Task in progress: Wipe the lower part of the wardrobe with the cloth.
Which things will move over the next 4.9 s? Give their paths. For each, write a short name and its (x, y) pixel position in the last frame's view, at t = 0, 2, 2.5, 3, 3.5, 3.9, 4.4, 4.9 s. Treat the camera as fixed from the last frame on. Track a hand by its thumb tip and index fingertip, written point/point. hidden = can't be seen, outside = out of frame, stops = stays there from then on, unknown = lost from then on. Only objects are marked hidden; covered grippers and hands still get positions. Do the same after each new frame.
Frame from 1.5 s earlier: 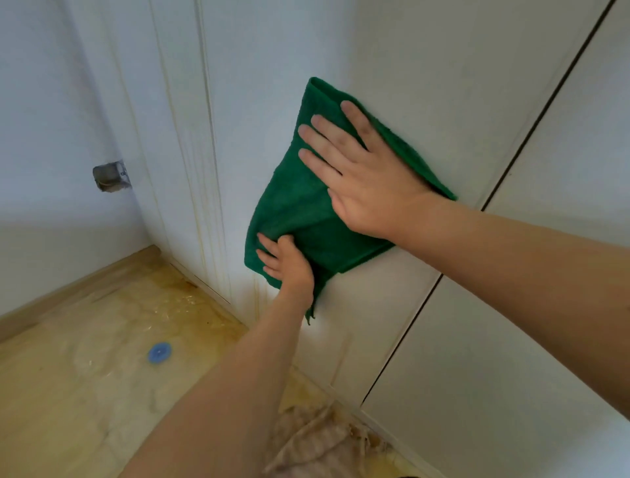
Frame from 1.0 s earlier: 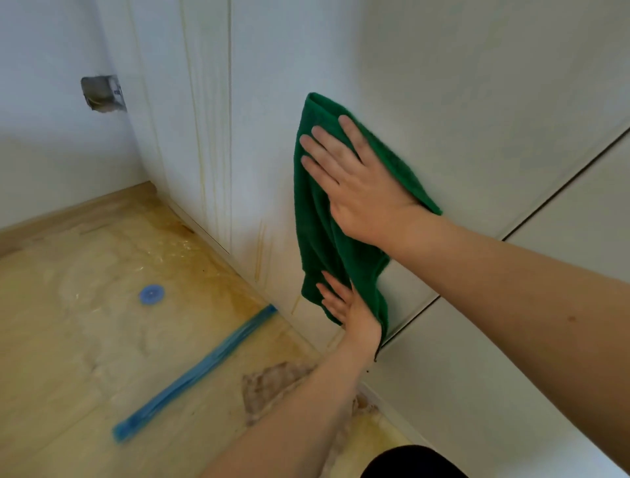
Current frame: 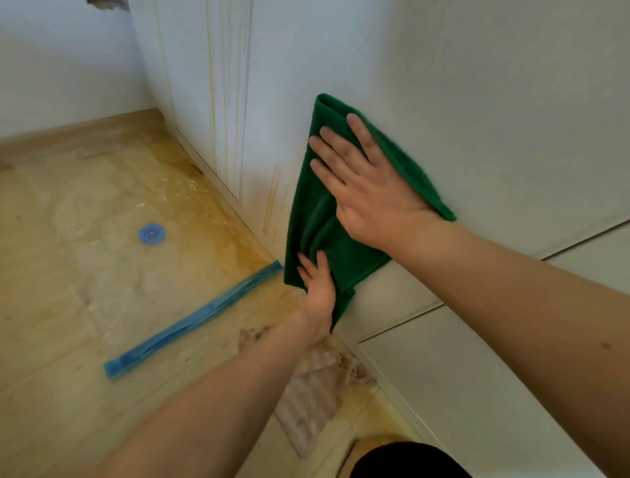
green cleaning cloth: (330, 217) (323, 240) (311, 205) (336, 218) (345, 222) (332, 204) (336, 206) (317, 172)
right hand: (335, 190)/(309, 150) (328, 216)/(300, 176) (330, 207)/(302, 161) (354, 214)/(330, 161) (356, 223)/(344, 157) (352, 215)/(349, 148) (349, 208)/(343, 142) (341, 202)/(338, 135)

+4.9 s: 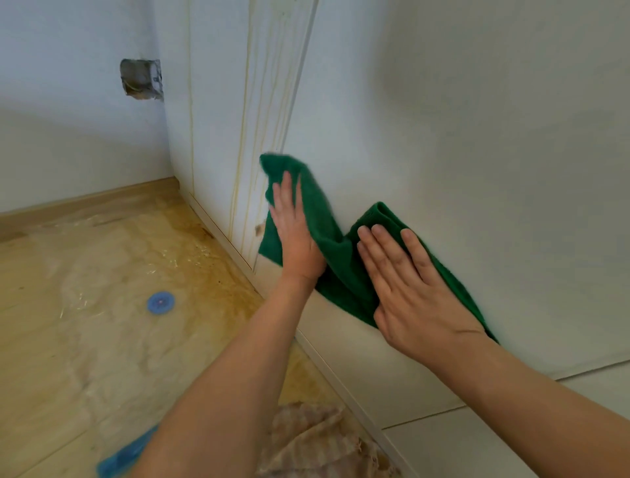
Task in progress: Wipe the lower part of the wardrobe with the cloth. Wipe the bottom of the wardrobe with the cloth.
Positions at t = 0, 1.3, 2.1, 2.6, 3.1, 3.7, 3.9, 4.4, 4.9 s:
green cleaning cloth: (346, 256) (315, 294) (309, 305) (328, 294) (401, 341) (459, 217) (421, 120) hidden hidden
left hand: (322, 213)/(295, 174) (278, 258)/(286, 266) (258, 265)/(268, 268) (278, 256)/(285, 262) (379, 362)/(359, 316) (360, 165)/(365, 163) outside unknown
right hand: (376, 291)/(374, 231) (324, 297)/(301, 262) (328, 318)/(309, 281) (341, 302)/(322, 261) (425, 356)/(417, 300) (603, 153)/(544, 77) (598, 100)/(573, 83) unknown

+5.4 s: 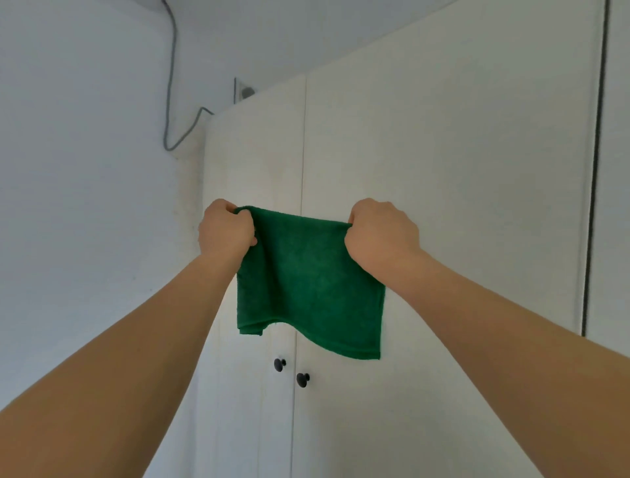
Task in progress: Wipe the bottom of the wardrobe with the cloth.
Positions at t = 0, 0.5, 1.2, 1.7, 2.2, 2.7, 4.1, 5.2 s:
green cleaning cloth: (310, 281) (253, 207) (246, 169) (247, 164) (251, 167) (253, 156) (258, 130) (262, 147)
left hand: (239, 218)/(242, 214) (207, 156)/(205, 160) (201, 124)/(199, 132) (204, 126)/(204, 131) (209, 140)/(204, 147) (216, 116)/(213, 112) (235, 116)/(222, 102) (245, 134)/(233, 112)
right hand: (369, 232)/(357, 233) (299, 155)/(292, 152) (278, 138)/(280, 122) (267, 137)/(284, 117) (267, 142)/(281, 116) (263, 138)/(270, 104) (255, 111)/(264, 79) (259, 134)/(267, 103)

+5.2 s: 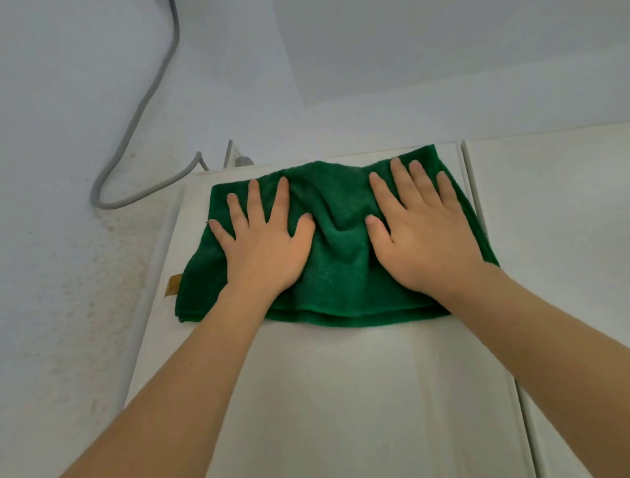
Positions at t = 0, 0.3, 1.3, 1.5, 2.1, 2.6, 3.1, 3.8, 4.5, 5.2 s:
green cleaning cloth: (340, 241) (342, 209) (345, 282) (313, 293) (282, 292) (266, 321) (281, 298) (313, 338) (323, 432) outside
left hand: (303, 213)/(280, 175) (296, 184)/(269, 158) (305, 260)/(277, 223) (303, 319)/(271, 274) (242, 269)/(222, 229) (220, 281)/(205, 241) (219, 293)/(200, 252) (251, 312)/(227, 264) (255, 389)/(240, 338) outside/(190, 413)
right hand: (368, 216)/(376, 171) (380, 180)/(397, 141) (385, 258)/(410, 209) (343, 221)/(362, 178) (312, 272)/(338, 225) (290, 318)/(314, 265) (316, 265)/(338, 219) (383, 319)/(409, 268) (400, 422)/(431, 355) (358, 477)/(398, 405)

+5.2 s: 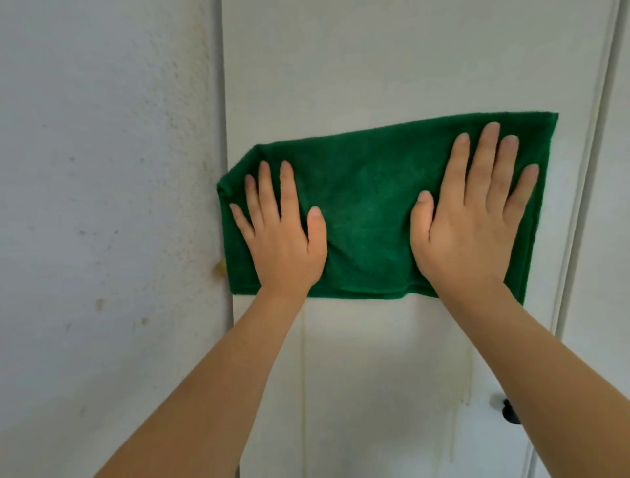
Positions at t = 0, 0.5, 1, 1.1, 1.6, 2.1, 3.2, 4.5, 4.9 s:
green cleaning cloth: (374, 212) (365, 233) (369, 224) (370, 242) (410, 190) (412, 231) (419, 262) (343, 271) (357, 224)
left hand: (310, 207)/(284, 166) (311, 216)/(285, 168) (307, 189)/(279, 144) (310, 226)/(276, 190) (341, 140)/(307, 91) (357, 255)/(333, 211) (383, 228)/(373, 186) (304, 300)/(282, 260) (311, 231)/(285, 193)
right hand: (433, 188)/(477, 134) (416, 211)/(444, 156) (426, 229)/(465, 180) (419, 222)/(464, 172) (489, 147)/(529, 86) (482, 190)/(526, 130) (463, 286)/(500, 238) (378, 252)/(404, 195) (398, 212)/(416, 150)

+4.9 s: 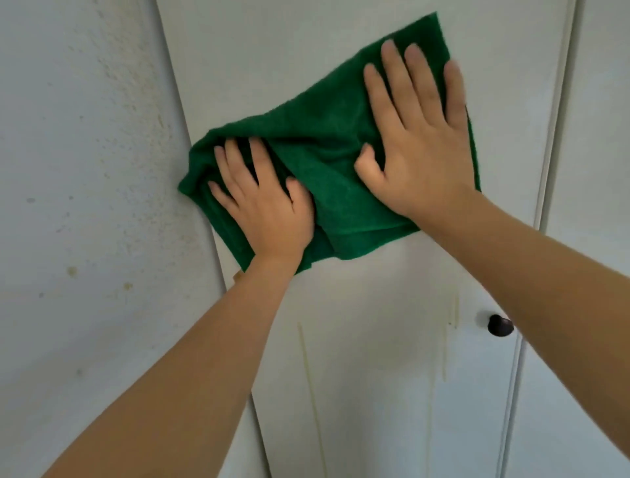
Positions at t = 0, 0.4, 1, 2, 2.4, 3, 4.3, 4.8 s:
green cleaning cloth: (330, 163) (345, 217) (364, 229) (359, 239) (350, 240) (337, 256) (345, 302) (341, 307)
left hand: (284, 177)/(252, 140) (309, 234)/(277, 207) (315, 246)/(286, 211) (323, 258)/(296, 222) (310, 254)/(286, 214) (284, 264)/(257, 224) (301, 301)/(274, 264) (303, 307)/(274, 268)
right hand: (369, 142)/(380, 67) (380, 209)/(405, 147) (413, 223)/(446, 166) (400, 214)/(429, 153) (399, 224)/(429, 163) (386, 247)/(406, 191) (381, 316)/(392, 269) (379, 320)/(390, 267)

